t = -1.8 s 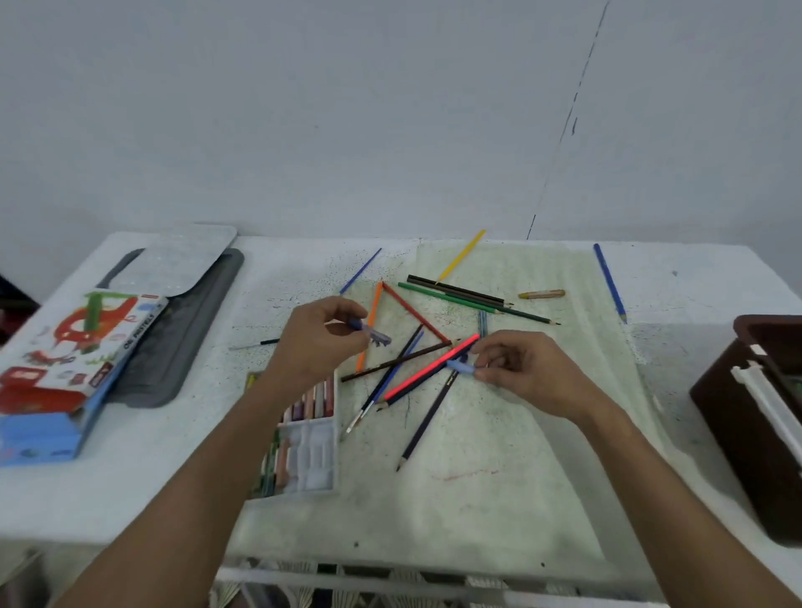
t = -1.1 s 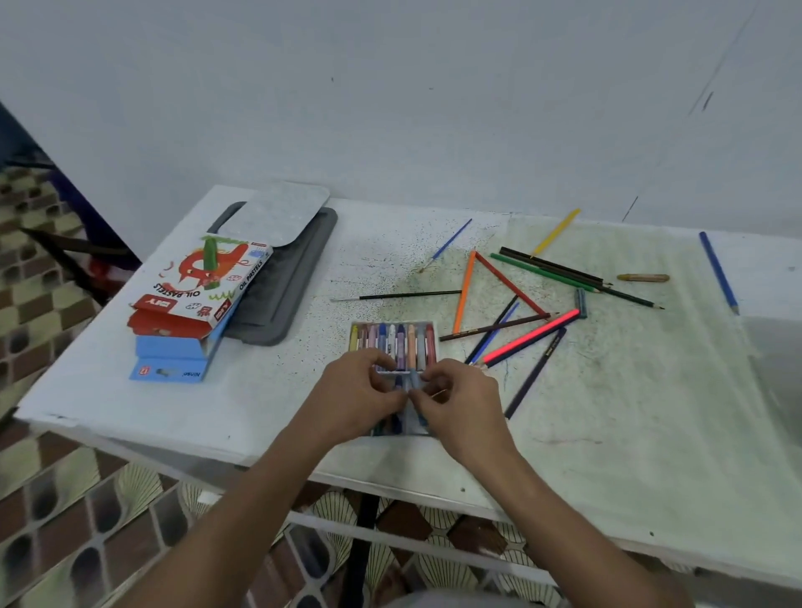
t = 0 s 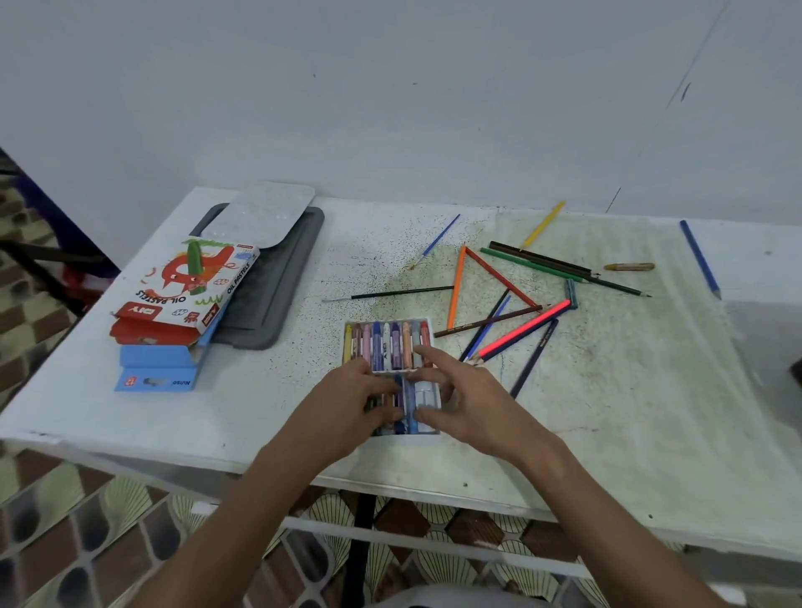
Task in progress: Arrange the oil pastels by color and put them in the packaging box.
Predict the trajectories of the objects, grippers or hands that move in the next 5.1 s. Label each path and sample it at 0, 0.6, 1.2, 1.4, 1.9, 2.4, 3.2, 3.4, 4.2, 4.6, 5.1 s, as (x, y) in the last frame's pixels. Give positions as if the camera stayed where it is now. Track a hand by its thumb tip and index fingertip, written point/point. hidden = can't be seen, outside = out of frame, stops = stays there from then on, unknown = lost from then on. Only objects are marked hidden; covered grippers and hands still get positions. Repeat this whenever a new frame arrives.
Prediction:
dark blue oil pastel: (400, 411) (400, 408) hidden hidden hidden hidden hidden hidden (375, 382) (375, 382) hidden
teal oil pastel: (570, 293) (570, 293) (570, 293) (572, 290) (569, 278) (405, 389) (423, 406) (422, 405) (396, 379) (396, 379) hidden
ochre oil pastel: (629, 267) (629, 267) (629, 267) (634, 266) (610, 283) (443, 396) (433, 406) (433, 405) (406, 378) (406, 378) hidden
oil pastel packaging box: (188, 286) (188, 286) (188, 286) (188, 286) (188, 286) (188, 286) (188, 286) (188, 286) (201, 276) (250, 277) (432, 341)
left hand: (405, 406)/(407, 383) (406, 399)/(404, 386) (568, 282)/(555, 274) (590, 288)/(564, 269) (578, 283)/(567, 276) (420, 389)/(405, 372) (427, 393)/(431, 374) (429, 396)/(429, 377) (225, 308)/(143, 264) (267, 321)/(202, 268) (422, 397)/(416, 293)
right hand: (415, 409)/(411, 341) (417, 411)/(413, 347) (652, 270)/(658, 240) (643, 271)/(651, 225) (609, 288)/(622, 256) (436, 394)/(448, 356) (432, 401)/(431, 356) (430, 402)/(429, 358) (408, 377)/(402, 341) (401, 358)/(400, 329) (445, 389)/(419, 278)

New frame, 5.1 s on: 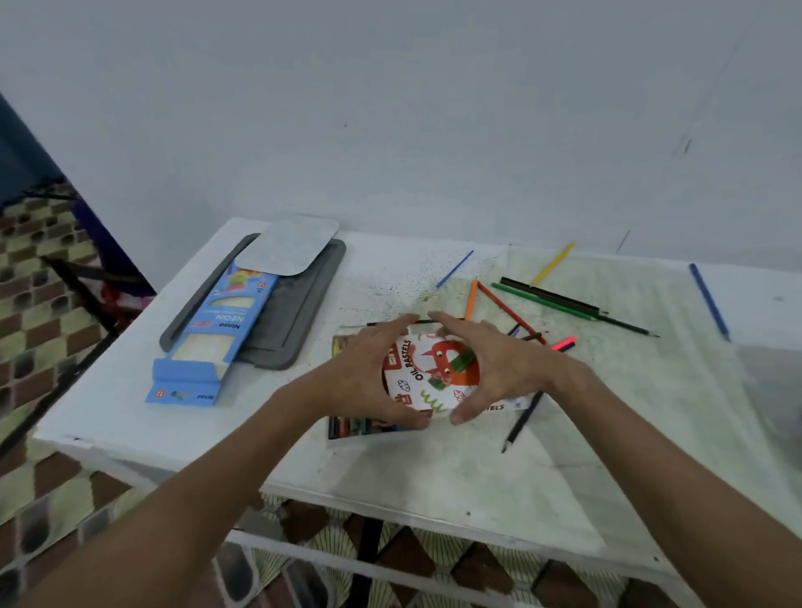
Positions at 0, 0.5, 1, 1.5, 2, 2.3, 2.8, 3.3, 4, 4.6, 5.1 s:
white oil pastel tray: (366, 407) (363, 385) (375, 405) (389, 390) (425, 405) (442, 411) (449, 421) (433, 417) (431, 408) (432, 413) hidden
oil pastel packaging box: (441, 370) (437, 377) (543, 421) (548, 428) (549, 431) (538, 430) (529, 433) (515, 429) (514, 423) stops
left hand: (428, 422)/(426, 324) (344, 439)/(355, 335) (368, 461)/(393, 343) (402, 442)/(414, 342) (446, 459)/(449, 355) (464, 471)/(456, 360) (471, 486)/(466, 363) (431, 474)/(438, 350) (438, 428)/(416, 341) (426, 404)/(435, 378) (444, 411)/(465, 399)
right hand: (451, 416)/(430, 309) (443, 419)/(416, 322) (530, 475)/(527, 358) (528, 481)/(531, 366) (526, 486)/(527, 373) (513, 482)/(517, 374) (505, 490)/(506, 374) (529, 489)/(535, 370) (539, 490)/(573, 374) (529, 493)/(563, 373) (519, 487)/(545, 373)

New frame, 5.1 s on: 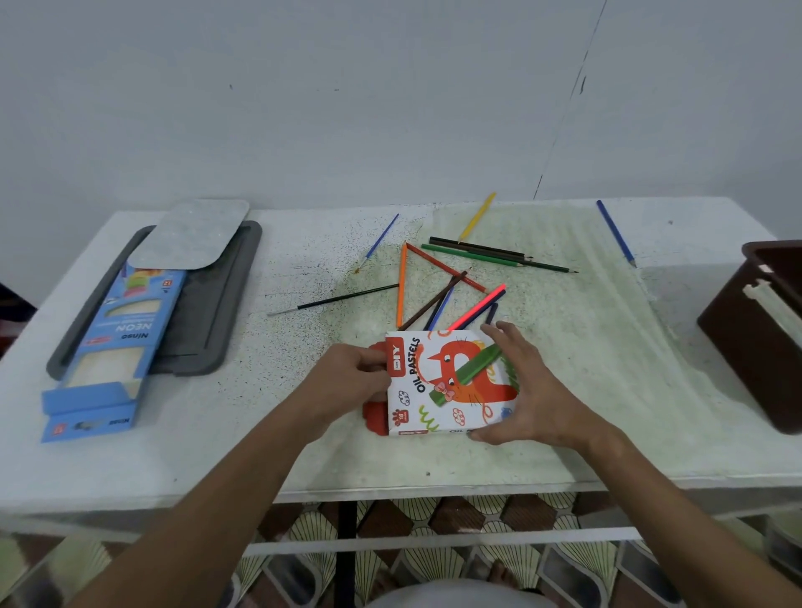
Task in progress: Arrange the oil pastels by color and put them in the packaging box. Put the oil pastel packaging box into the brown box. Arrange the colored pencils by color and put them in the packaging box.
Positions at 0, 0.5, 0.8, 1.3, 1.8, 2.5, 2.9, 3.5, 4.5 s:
oil pastel packaging box: (454, 381) (448, 381) (493, 336) outside outside outside outside stops
blue colored pencil box: (118, 349) (118, 349) (118, 349) (118, 349) (118, 349) (118, 349) (118, 349) (127, 352) (314, 336)
left hand: (389, 381)/(409, 365) (409, 376)/(375, 326) (460, 322)/(428, 268) outside outside outside/(797, 325) (687, 248)/(653, 214) (144, 294)/(127, 280) (286, 390)/(275, 306)
right hand: (471, 438)/(481, 324) (482, 431)/(485, 334) (557, 408)/(568, 281) outside outside outside (769, 236)/(730, 193) (223, 279)/(230, 267) (335, 370)/(315, 303)

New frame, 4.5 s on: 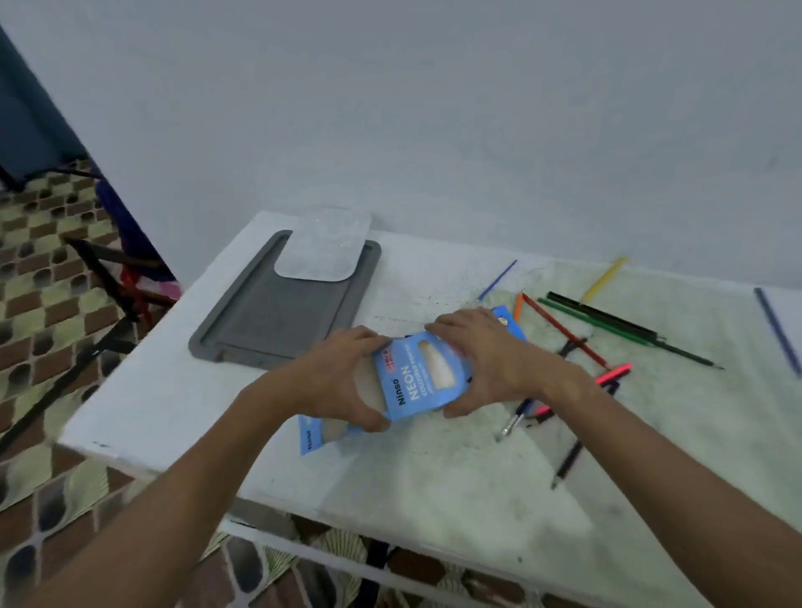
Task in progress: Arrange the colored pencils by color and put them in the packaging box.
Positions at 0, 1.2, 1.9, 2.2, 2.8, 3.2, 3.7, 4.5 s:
blue colored pencil box: (420, 374) (705, 490) (707, 477) stops
blue pencil: (777, 331) (777, 331) (775, 323) (743, 314) (618, 341) (613, 345) (641, 335) (629, 306)
yellow pencil: (603, 280) (603, 280) (603, 280) (603, 280) (603, 280) (607, 279) (634, 288) (618, 314)
neon pink pencil: (595, 384) (596, 380) (547, 380) stops
navy pencil: hidden (614, 388) (567, 374) stops
orange pencil: (518, 308) (518, 308) (518, 308) (514, 318) (525, 340) (530, 343) (536, 346) (536, 346)
brown pencil: hidden (572, 349) (526, 362) stops
thin blue paintbrush: (495, 282) (495, 282) (512, 270) (510, 285) (543, 322) (539, 326) stops
left hand: (392, 426)/(391, 337) (604, 416)/(577, 355) (522, 307)/(505, 276) (515, 306)/(513, 293) (529, 328)/(543, 318) (596, 298)/(578, 286) (632, 269)/(630, 267) (646, 278)/(651, 278)
right hand: (441, 417)/(428, 341) (766, 584)/(735, 440) (783, 347)/(797, 337) (772, 351)/(756, 347) (672, 344)/(658, 341) (677, 367)/(666, 357) (718, 349)/(711, 346) (672, 274)/(673, 254)

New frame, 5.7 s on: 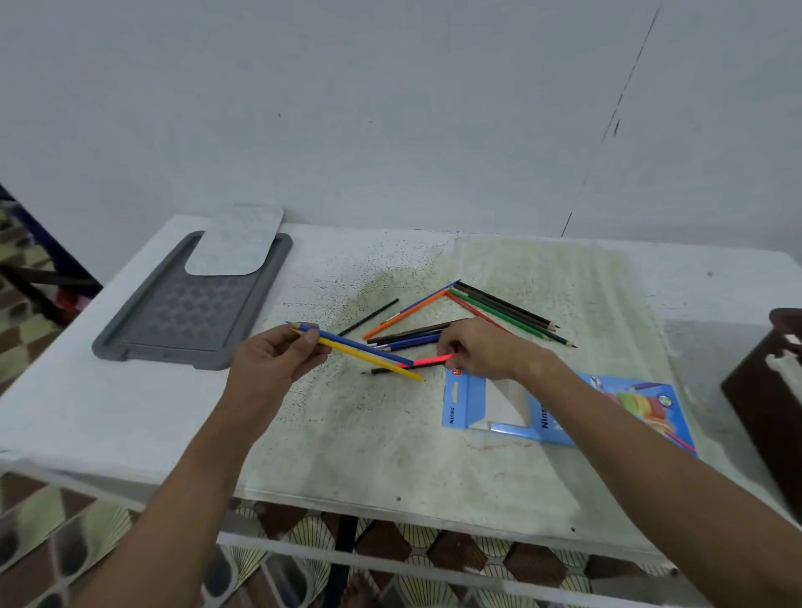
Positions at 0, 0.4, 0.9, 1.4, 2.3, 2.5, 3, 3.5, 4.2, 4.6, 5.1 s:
blue pencil: (355, 345) (462, 338) (460, 355) (502, 367) (514, 369) (523, 380) (526, 414) stops
yellow pencil: (363, 355) (464, 354) (453, 367) (505, 382) (506, 386) (509, 393) (512, 424) stops
neon pink pencil: (426, 362) (503, 334) (540, 361) (536, 360) (536, 360) (541, 356) (543, 355) (530, 370) (511, 376) (493, 395) (522, 405)
dark purple pencil: (407, 367) (486, 330) (520, 357) (515, 359) (511, 361) (516, 359) (519, 359) (508, 384) (515, 379) (484, 394) (505, 403)
left hand: (313, 334)/(323, 330) (407, 324)/(416, 326) (403, 345)/(409, 348) (476, 370)/(436, 385) (473, 369)/(473, 362) (481, 382)/(490, 380) (481, 407)/(501, 402) (503, 381)/(517, 344) (466, 375)/(467, 374) (439, 381)/(446, 378) (456, 391)/(465, 385)
right hand: (447, 363)/(442, 359) (528, 358)/(522, 333) (558, 385)/(556, 368) (555, 386)/(552, 366) (552, 386)/(551, 364) (558, 385)/(555, 363) (556, 383)/(556, 364) (541, 386)/(538, 361) (542, 394)/(543, 356) (545, 445)/(541, 365) (547, 446)/(552, 366)

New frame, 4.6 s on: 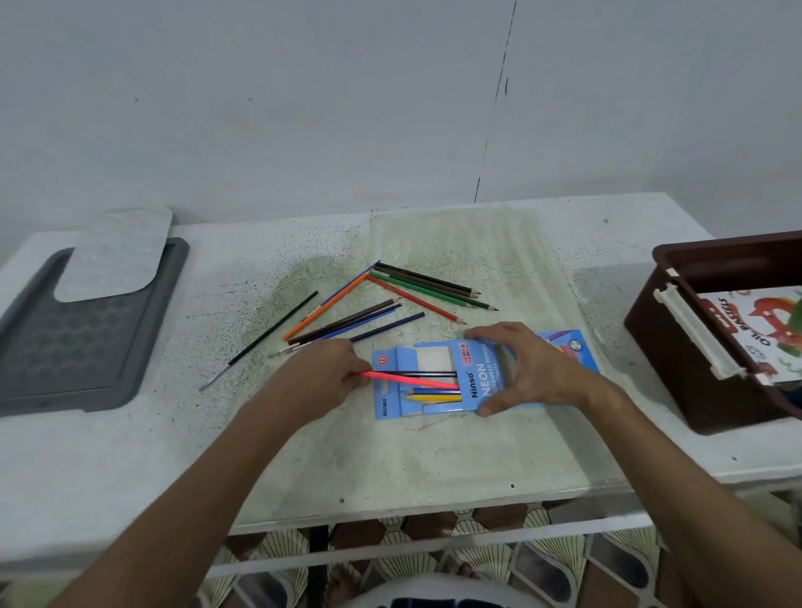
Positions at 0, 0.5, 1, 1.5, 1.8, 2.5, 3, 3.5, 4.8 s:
blue colored pencil box: (484, 374) (482, 373) (482, 376) (480, 380) (479, 381) (474, 379) (464, 373) (454, 374) (449, 382)
neon pink pencil: (411, 380) (438, 387) (436, 400) stops
dark purple pencil: (416, 374) (436, 379) (440, 385) (440, 385) (440, 385) (440, 385) (416, 376) (411, 395) (411, 395)
left hand: (369, 369)/(377, 365) (387, 377)/(396, 368) (405, 366)/(430, 350) (398, 383)/(398, 368) (378, 382)/(380, 377) (374, 378)/(385, 347) (386, 374)/(398, 367) (369, 376)/(382, 371) (425, 289)/(429, 286)
right hand: (478, 412)/(466, 334) (480, 413)/(477, 333) (481, 415)/(472, 337) (484, 416)/(467, 348) (484, 415)/(465, 352) (473, 419)/(462, 346) (459, 413)/(455, 333) (446, 406)/(444, 335) (472, 306)/(482, 304)

